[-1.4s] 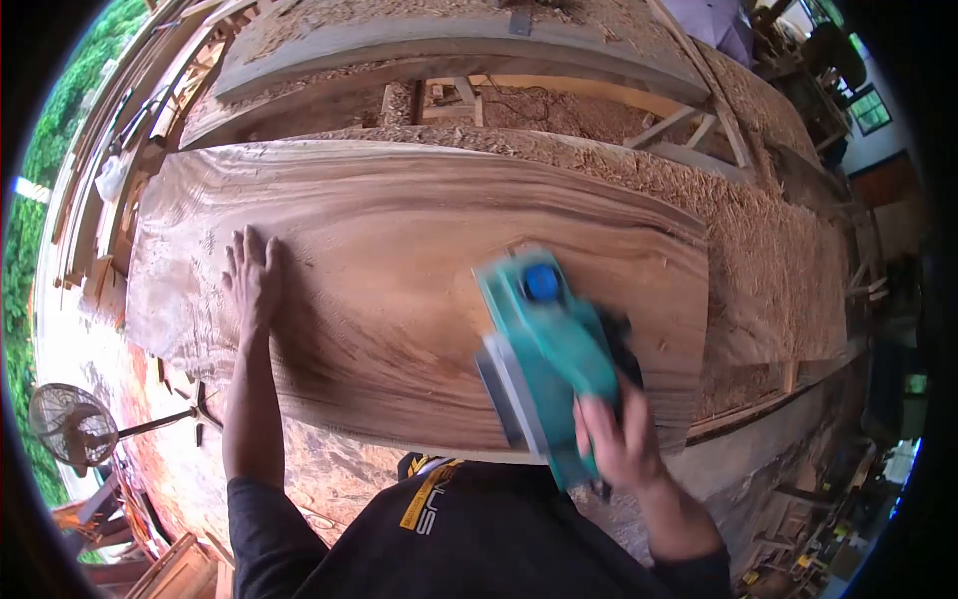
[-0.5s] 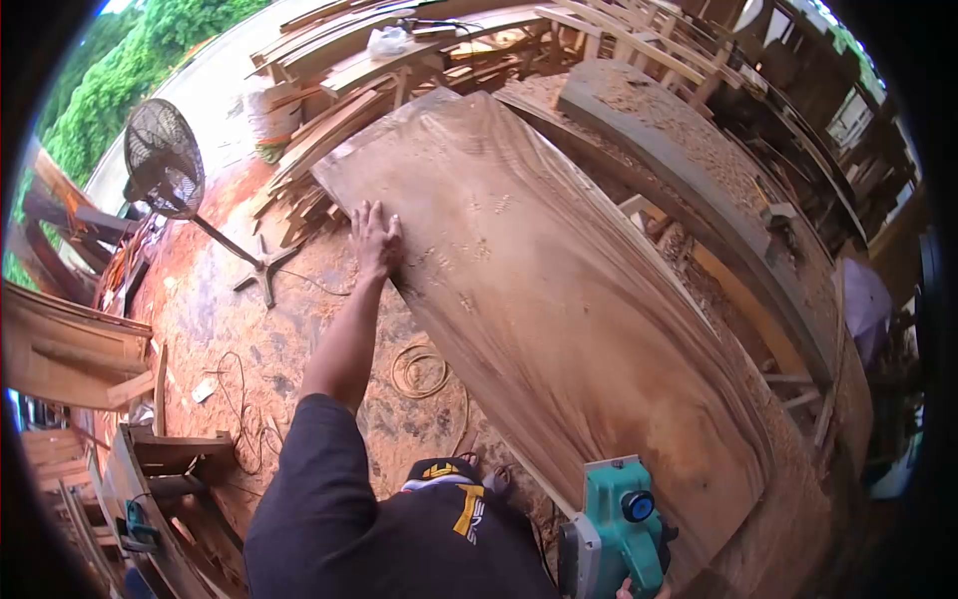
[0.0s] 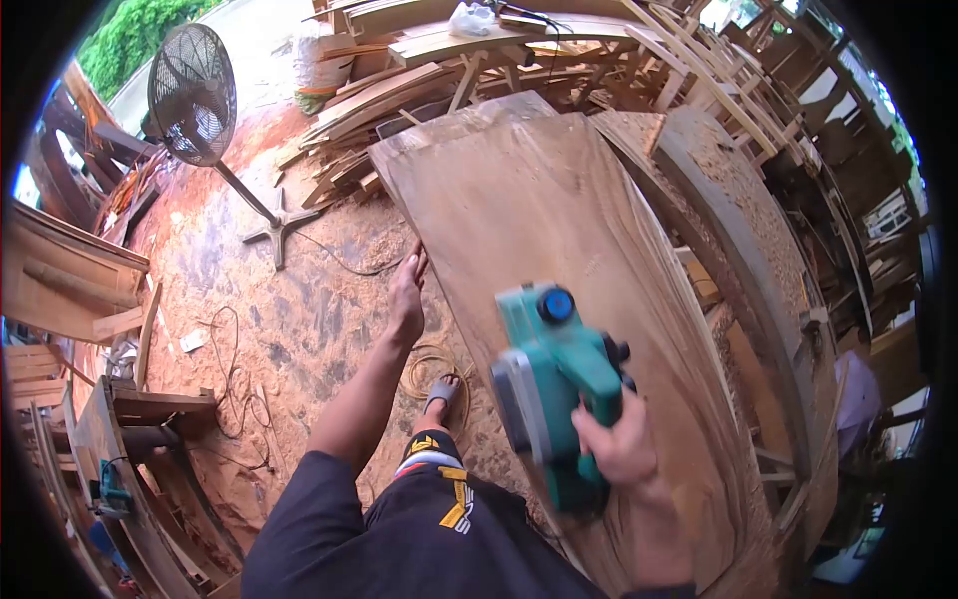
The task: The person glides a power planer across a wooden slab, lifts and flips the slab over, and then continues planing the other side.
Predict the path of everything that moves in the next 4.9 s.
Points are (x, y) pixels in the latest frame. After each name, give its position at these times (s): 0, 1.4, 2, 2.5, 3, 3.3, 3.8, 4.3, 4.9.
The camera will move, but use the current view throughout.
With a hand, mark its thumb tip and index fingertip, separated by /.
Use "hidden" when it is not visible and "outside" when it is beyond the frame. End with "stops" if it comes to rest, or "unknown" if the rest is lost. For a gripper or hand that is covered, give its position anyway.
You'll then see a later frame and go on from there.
teal electric power planer: (560, 389) (446, 195) (556, 316) (579, 347) (496, 124) (568, 204) (630, 393) (558, 139) (657, 368)
left hand: (411, 257)/(419, 240) (381, 240)/(417, 242) (387, 155)/(391, 153) (391, 159)/(395, 153) (394, 159)/(394, 155) (413, 154)/(410, 142) (441, 153)/(424, 144) (443, 155)/(423, 144) (459, 151)/(440, 139)
right hand: (577, 414)/(579, 404) (459, 156)/(459, 190) (573, 343)/(568, 327) (597, 390)/(601, 377) (487, 76)/(494, 98) (569, 165)/(562, 193) (667, 439)/(647, 451) (560, 91)/(562, 121) (669, 414)/(672, 398)

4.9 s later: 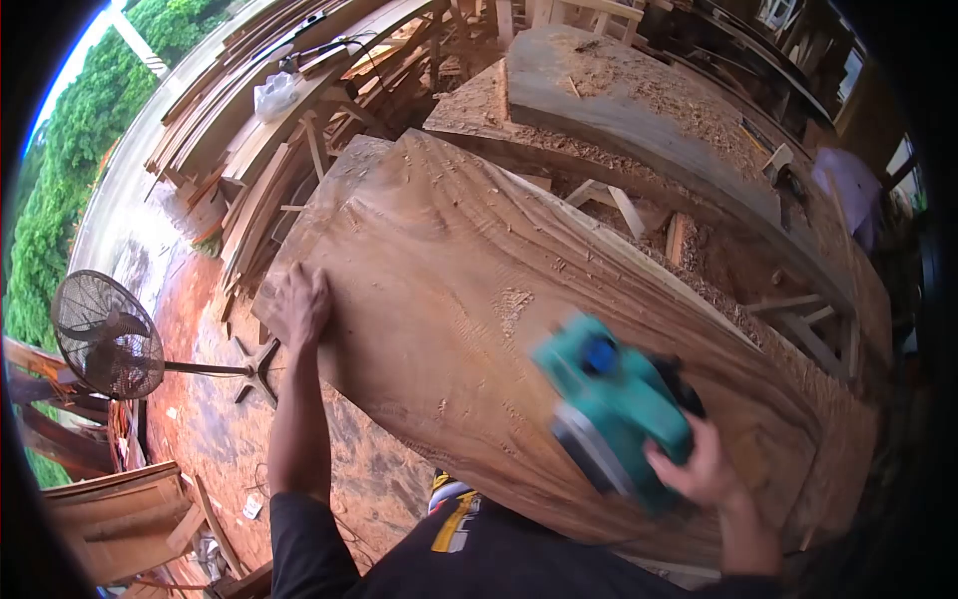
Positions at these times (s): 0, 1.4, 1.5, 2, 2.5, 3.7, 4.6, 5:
teal electric power planer: (617, 407) (589, 408) (616, 449) (374, 210) (573, 416) outside (827, 494) (828, 492)
wide wooden slab with wavy grain: (516, 344) (516, 344) (516, 344) (516, 344) (516, 344) (516, 344) (516, 344) (748, 541)
left hand: (313, 273)/(293, 268) (319, 260)/(296, 258) (310, 260)/(291, 257) (289, 262)/(292, 256) (321, 261)/(297, 248) (819, 453)/(825, 413) (742, 586)/(733, 582) (747, 564)/(743, 555)
right hand: (648, 457)/(649, 429) (650, 441)/(629, 440) (678, 501)/(654, 477) (332, 147)/(354, 189) (597, 443)/(588, 446) outside (851, 480)/(845, 484) (850, 480)/(843, 480)

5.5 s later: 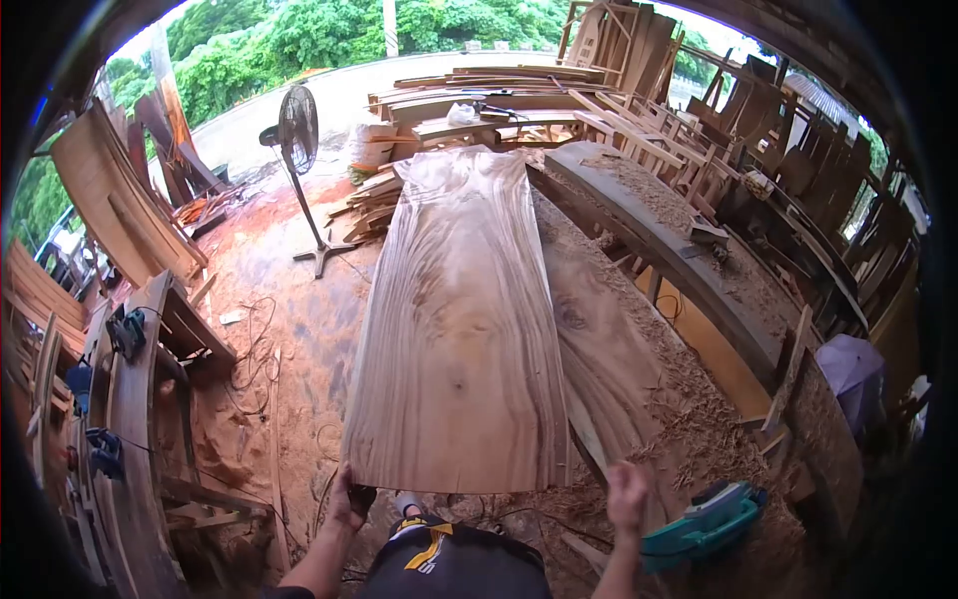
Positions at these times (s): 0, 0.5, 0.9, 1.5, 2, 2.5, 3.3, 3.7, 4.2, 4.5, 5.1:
wide wooden slab with wavy grain: (464, 299) (454, 294) (422, 304) (406, 288) (406, 270) (433, 265) (437, 216) (466, 222) (479, 240) (479, 220) (496, 239)
left hand: (348, 462)/(365, 462) (344, 465)/(354, 466) (308, 447)/(334, 441) (293, 411)/(307, 417) (269, 354)/(279, 368) (271, 263)/(273, 276) (369, 159)/(363, 168) (393, 150)/(388, 158) (436, 141)/(425, 146) (431, 153)/(427, 148) (507, 200)/(522, 186)
right hand: (615, 470)/(618, 461) (558, 438)/(559, 450) (466, 453)/(474, 458) (399, 384)/(412, 400) (453, 290)/(458, 302) (408, 304)/(417, 317) (400, 226)/(407, 249) (428, 238)/(431, 261) (420, 226)/(421, 249) (439, 229)/(435, 251) (310, 348)/(306, 345)

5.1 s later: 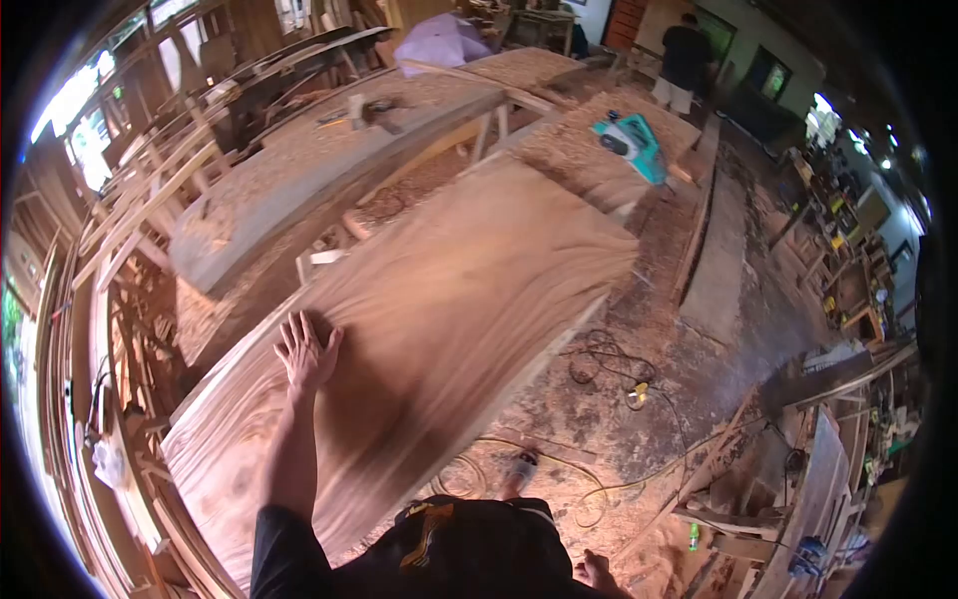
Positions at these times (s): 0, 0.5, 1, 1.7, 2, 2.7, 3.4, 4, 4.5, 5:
wide wooden slab with wavy grain: (397, 352) (456, 297) (456, 297) (435, 319) (443, 314) (453, 332) (497, 334) (497, 334) (497, 334) (488, 308)
left hand: (339, 332)/(299, 314) (492, 217)/(452, 200) (583, 195)/(554, 173) (624, 264)/(599, 267) (630, 268)/(616, 298) (642, 359)/(646, 348) (671, 286)/(673, 294) (670, 282)/(669, 285) (660, 289)/(663, 295) (655, 330)/(630, 337)
right hand: (584, 549)/(577, 559) (653, 471)/(655, 469) (673, 313)/(672, 315) (494, 164)/(484, 151) (503, 177)/(498, 171) (625, 135)/(620, 120) (635, 151)/(632, 149) (632, 155)/(629, 153) (636, 138)/(634, 135) (639, 124)/(637, 118)

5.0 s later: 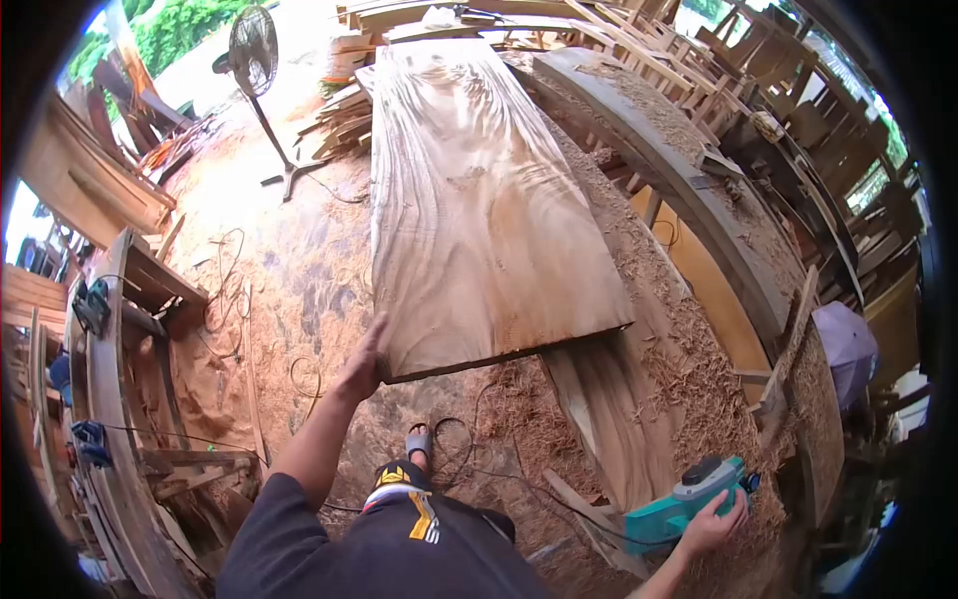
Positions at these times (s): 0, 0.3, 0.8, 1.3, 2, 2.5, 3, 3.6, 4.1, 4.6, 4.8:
teal electric power planer: (690, 503) (691, 507) (690, 507) (577, 432) (443, 217) (502, 375) (433, 202) (537, 375) (458, 175) (532, 248) (584, 361)
wide wooden slab with wavy grain: (479, 187) (496, 192) (501, 186) (501, 186) (501, 186) (501, 186) (501, 186) (484, 206) (482, 192) (484, 201) (484, 201)
left hand: (377, 315)/(396, 319) (449, 335)/(446, 343) (439, 339)/(426, 333) (571, 393)/(569, 358) (379, 263)/(390, 270) (402, 336)/(407, 348) (459, 397)/(468, 386) (394, 340)/(418, 356) (394, 350)/(411, 358) (425, 228)/(406, 213) (449, 226)/(428, 212)
right hand: (731, 492)/(741, 491) (735, 495)/(750, 495) (729, 492)/(722, 499) (591, 475)/(599, 459) (433, 175)/(448, 189) (539, 454)/(549, 419) (450, 188)/(460, 187) (578, 456)/(590, 415) (477, 170)/(483, 165) (562, 287)/(567, 258) (628, 435)/(637, 398)

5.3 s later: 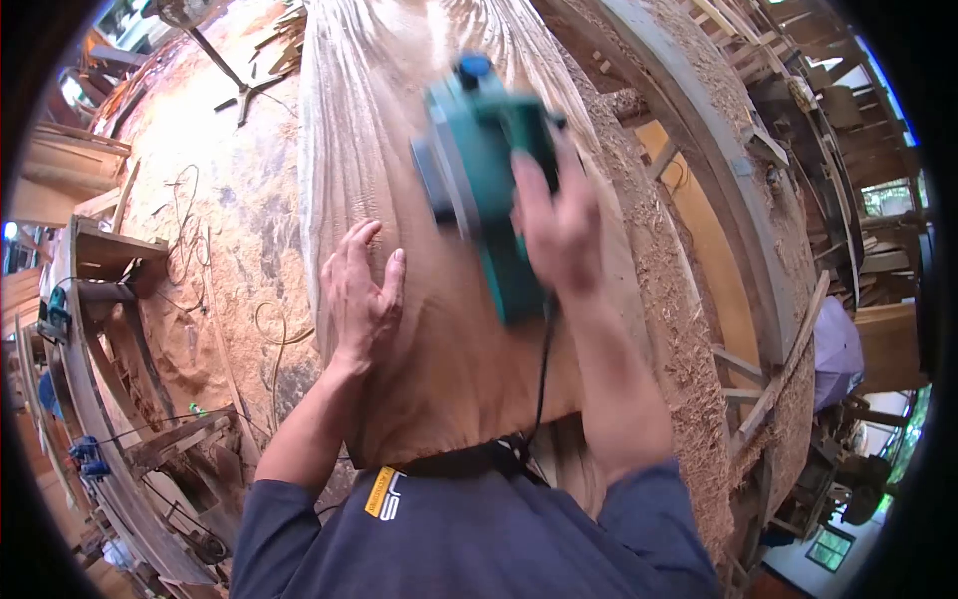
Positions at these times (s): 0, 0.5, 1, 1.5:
teal electric power planer: (489, 172) (578, 327) (594, 345) (582, 170)
left hand: (398, 257)/(374, 225) (415, 256)/(387, 221) (437, 232)/(404, 196) (443, 228)/(406, 185)
right hand: (520, 161)/(528, 132) (612, 391)/(629, 335) (625, 418)/(646, 366) (605, 144)/(608, 120)

